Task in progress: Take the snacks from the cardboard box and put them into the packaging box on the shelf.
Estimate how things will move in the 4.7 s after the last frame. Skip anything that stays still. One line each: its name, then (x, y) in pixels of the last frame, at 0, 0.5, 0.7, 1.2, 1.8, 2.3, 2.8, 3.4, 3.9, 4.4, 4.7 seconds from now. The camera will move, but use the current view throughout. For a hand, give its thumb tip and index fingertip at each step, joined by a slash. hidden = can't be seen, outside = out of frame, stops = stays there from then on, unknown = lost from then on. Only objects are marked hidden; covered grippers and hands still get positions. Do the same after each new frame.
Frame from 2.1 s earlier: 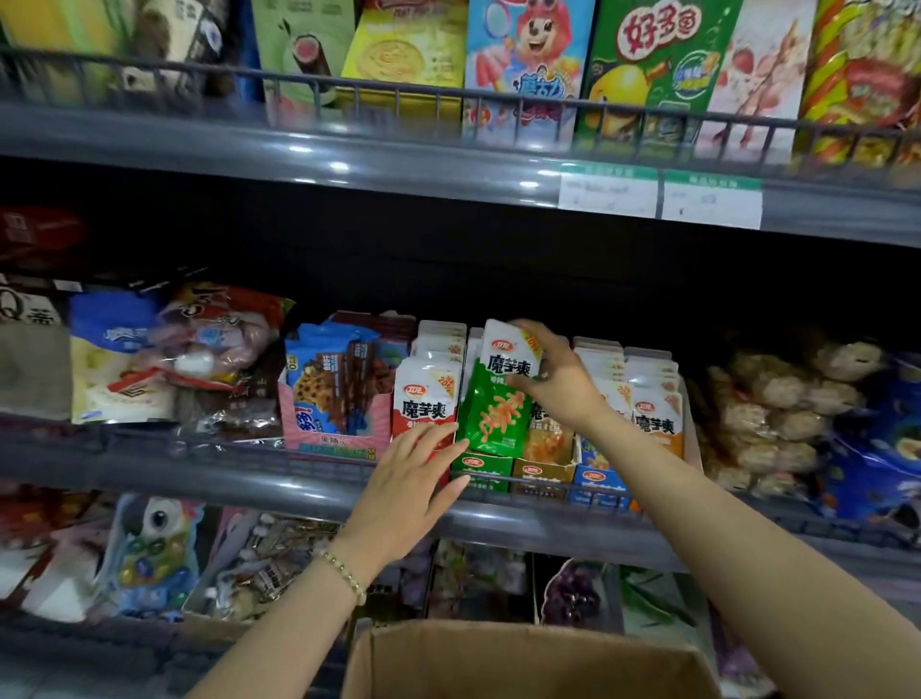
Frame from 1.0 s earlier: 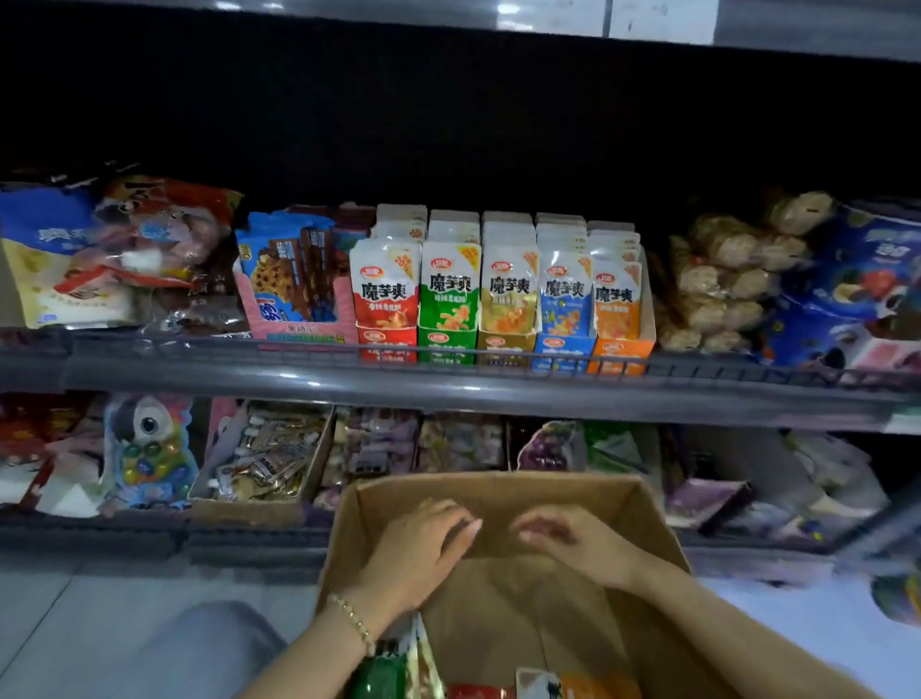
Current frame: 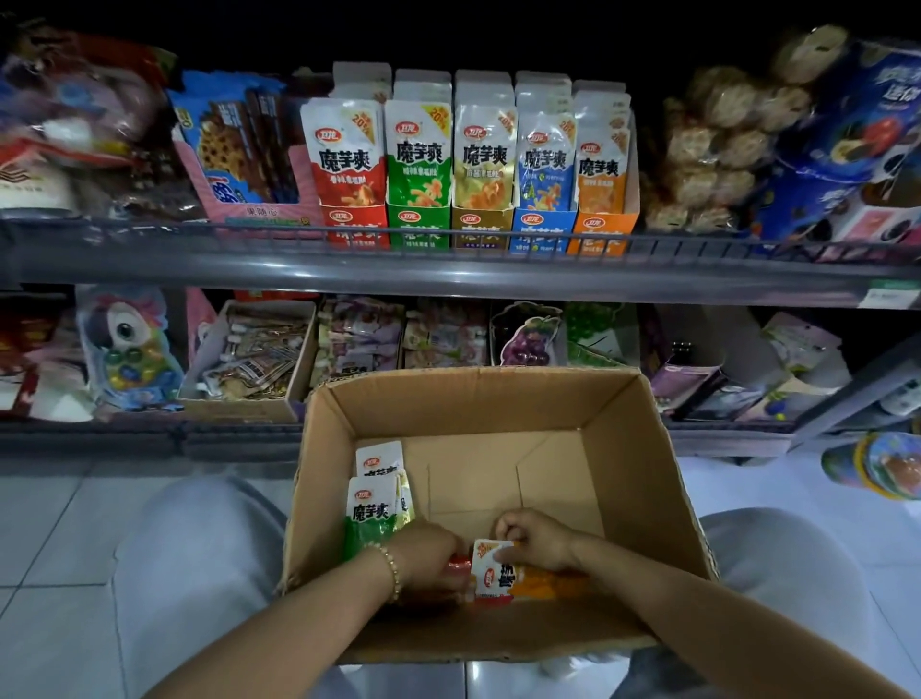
red konjac snack packet: (456, 566) (452, 485) (460, 442) (520, 427) (429, 237) (434, 286) (476, 240) (530, 200) (531, 197) (462, 157) (385, 186)
orange konjac snack packet: hidden (451, 530) (453, 492) (459, 441) (449, 316) (497, 263) (516, 276) (629, 131) (605, 168) stops
orange konjac snack packet: (527, 575) (543, 528) (525, 519) (493, 490) hidden hidden hidden hidden hidden hidden hidden
left hand: (471, 585)/(466, 558) (490, 503)/(469, 505) (498, 457)/(457, 462) (482, 380)/(467, 405) (468, 309)/(456, 294) (437, 273)/(447, 262) (520, 261)/(511, 252) (552, 183)/(535, 174) (543, 173)/(539, 178) (464, 185)/(469, 160) (350, 170)/(380, 190)
right hand: (494, 557)/(498, 545) (497, 483)/(488, 487) (503, 427)/(497, 452) (497, 401)/(494, 394) (481, 323)/(491, 323) (502, 280)/(496, 252) (544, 249)/(560, 190) (644, 110)/(665, 55) (579, 122)/(556, 131) (466, 144)/(460, 118) (399, 164)/(419, 104)

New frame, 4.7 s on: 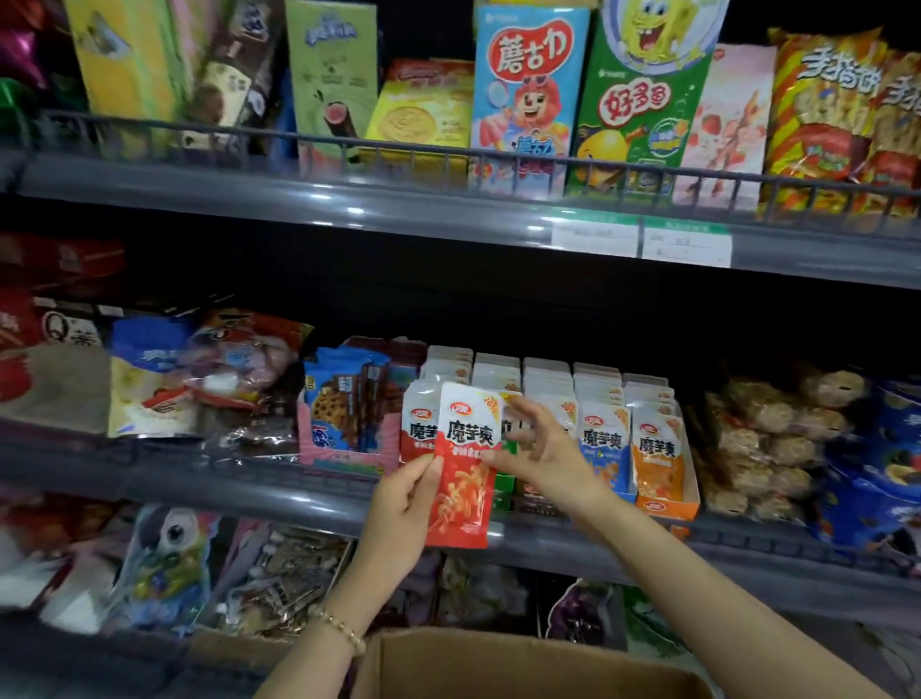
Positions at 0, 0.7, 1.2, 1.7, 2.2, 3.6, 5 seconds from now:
red konjac snack packet: (465, 466) (446, 430) (438, 424) (448, 424) (430, 426) stops
left hand: (441, 460)/(462, 474) (410, 478)/(409, 453) (430, 473)/(431, 442) (437, 470)/(431, 441) (438, 480)/(434, 452) outside outside
right hand: (482, 456)/(502, 402) (453, 432)/(484, 457) (441, 421)/(471, 444) (459, 430)/(470, 428) (428, 445)/(450, 413) outside outside

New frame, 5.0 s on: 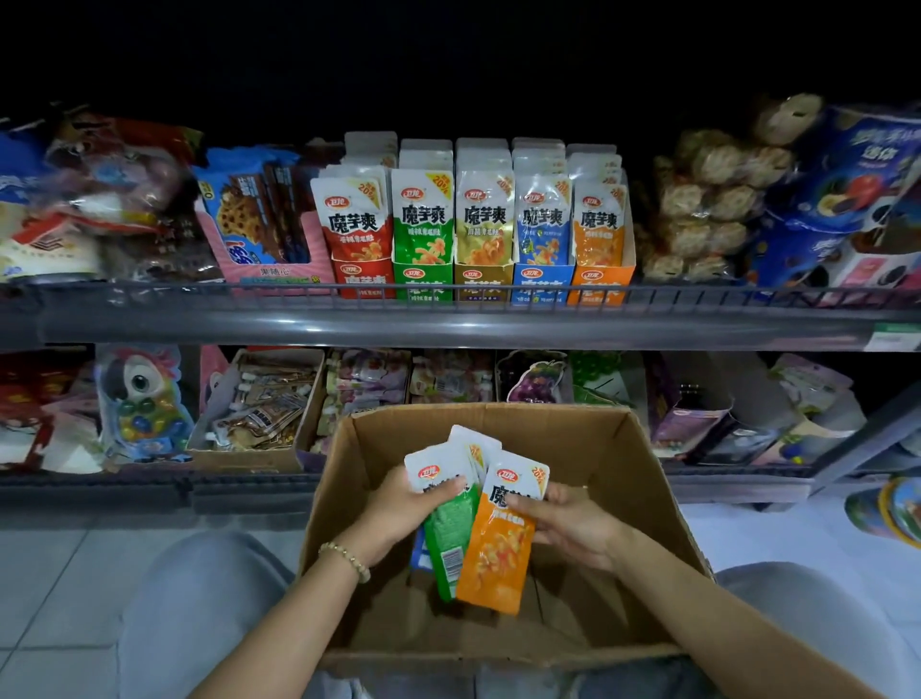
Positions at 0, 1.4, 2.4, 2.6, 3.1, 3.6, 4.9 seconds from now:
orange konjac snack packet: (502, 533) (635, 177) (603, 200) stops
green konjac snack packet: (448, 519) (523, 288) (483, 249) (428, 277) (390, 307) (436, 141) (428, 187)
gold konjac snack packets: (475, 454) (524, 170) (419, 211) (366, 222) (252, 213) (263, 217) (459, 196)
blue konjac snack packet: (420, 551) (451, 262) (346, 255) (338, 265) (305, 270) (273, 230) (392, 239)
left hand: (465, 485)/(462, 469) (518, 279)/(533, 286) (403, 233)/(412, 272) (385, 242)/(398, 265) (386, 289)/(385, 287) (331, 271)/(359, 266) (439, 243)/(442, 236)
right hand: (503, 501)/(494, 493) (649, 149)/(677, 111) (478, 261)/(476, 228) (417, 260)/(404, 252) (410, 308)/(403, 234) (460, 135)/(468, 83) (479, 279)/(486, 223)

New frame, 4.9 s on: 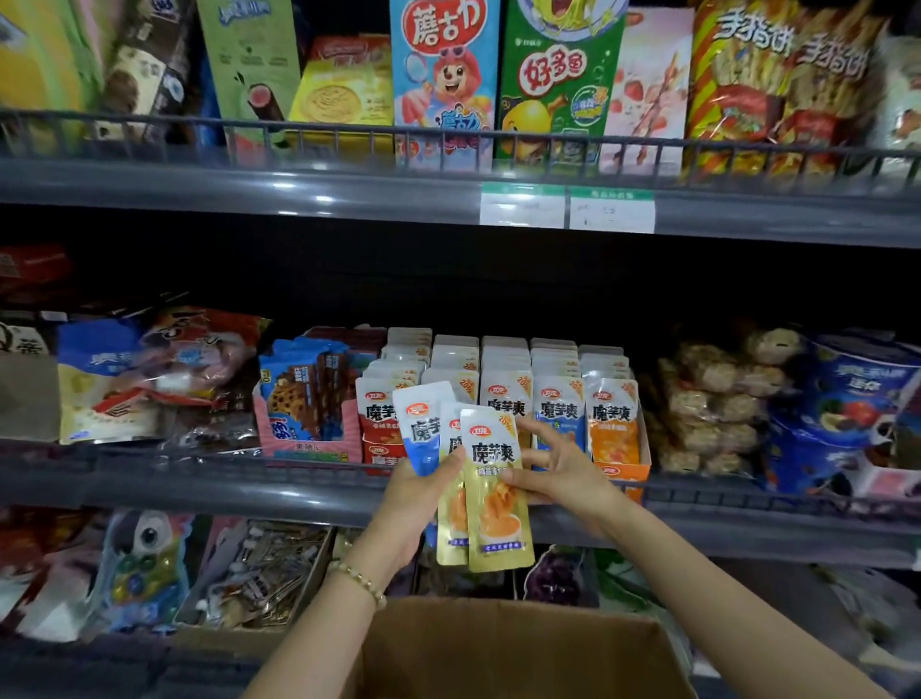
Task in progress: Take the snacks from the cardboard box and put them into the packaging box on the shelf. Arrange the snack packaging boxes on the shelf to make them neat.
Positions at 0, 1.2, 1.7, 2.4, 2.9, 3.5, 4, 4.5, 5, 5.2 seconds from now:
gold konjac snack packets: (489, 487) (504, 412) stops
blue konjac snack packet: (422, 440) (433, 449) (492, 460) (562, 457) (603, 424) (560, 416) stops
left hand: (464, 445)/(467, 438) (445, 434)/(447, 435) (494, 433)/(500, 449) (546, 461)/(566, 454) (542, 511)/(541, 502) (530, 552)/(527, 538) (480, 613)/(464, 629) (436, 613)/(418, 641) (347, 617)/(337, 627) (363, 613)/(347, 618)
right hand: (499, 478)/(507, 420) (505, 414)/(507, 359) (520, 423)/(515, 400) (583, 426)/(586, 395) (619, 412)/(639, 361) (570, 418)/(577, 372) (531, 603)/(515, 582) (490, 617)/(478, 620) (388, 619)/(397, 618) (390, 621)/(392, 613)

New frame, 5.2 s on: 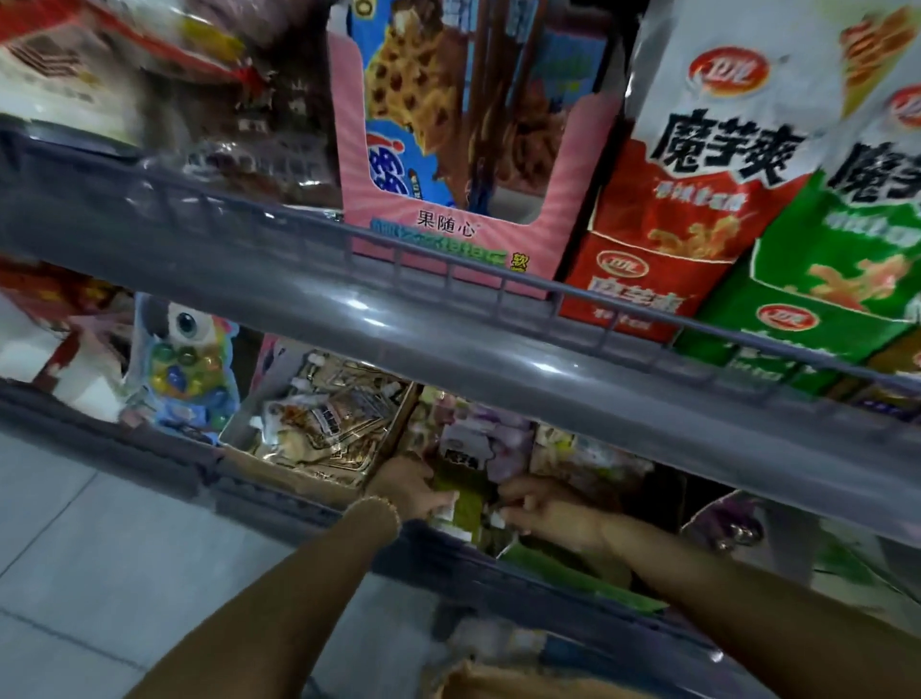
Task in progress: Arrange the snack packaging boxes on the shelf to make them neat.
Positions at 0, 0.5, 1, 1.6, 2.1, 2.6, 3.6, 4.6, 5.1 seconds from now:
red konjac snack packet: (727, 141) (727, 141) (727, 141) (727, 141) (727, 141) (727, 141) (695, 146) (687, 155) (720, 143)
gold konjac snack packet: (460, 490) (372, 536) (766, 486) hidden outside outside stops
left hand: (459, 489)/(435, 482) (368, 570)/(372, 546) unknown
right hand: (497, 511)/(497, 497) (453, 527)/(440, 529) (797, 442)/(813, 410) unknown

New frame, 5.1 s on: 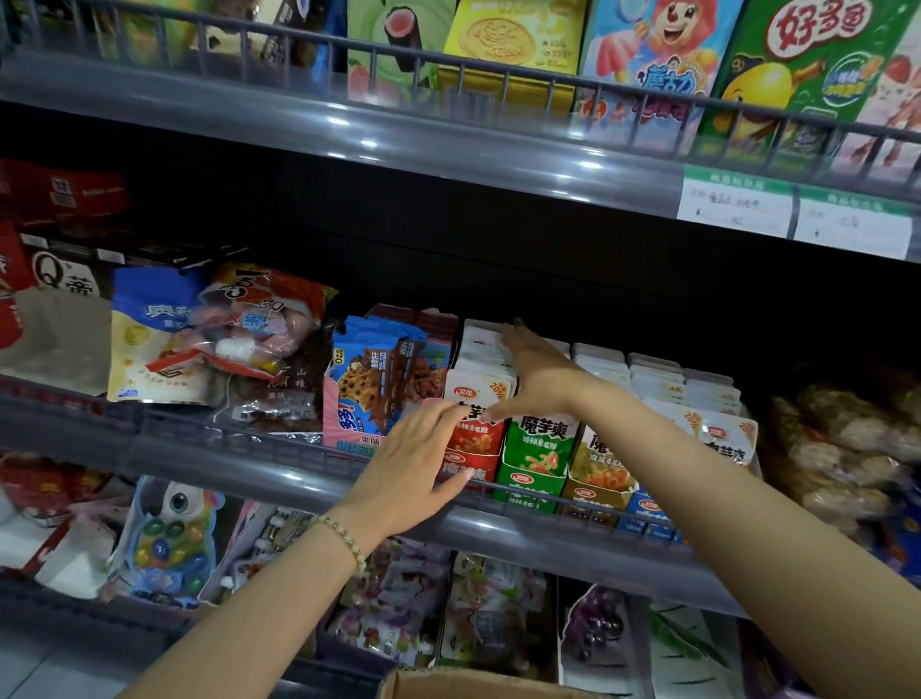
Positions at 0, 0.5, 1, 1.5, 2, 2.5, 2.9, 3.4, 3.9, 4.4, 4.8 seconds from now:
left hand: (476, 465)/(469, 399) (454, 421)/(463, 364) (463, 447)/(478, 407) (476, 478)/(478, 439) (482, 462)/(479, 443) (490, 452)/(497, 421) (553, 489)/(556, 457) (550, 481)/(552, 456) (555, 487)/(537, 461) stops
right hand: (481, 415)/(497, 321) (467, 376)/(490, 330) (533, 374)/(536, 326) (476, 392)/(461, 353) (470, 376)/(474, 349) (528, 355)/(524, 332) (537, 423)/(546, 351) (542, 441)/(534, 374) (535, 427)/(532, 338) (529, 435)/(526, 354) (531, 428)/(521, 338)

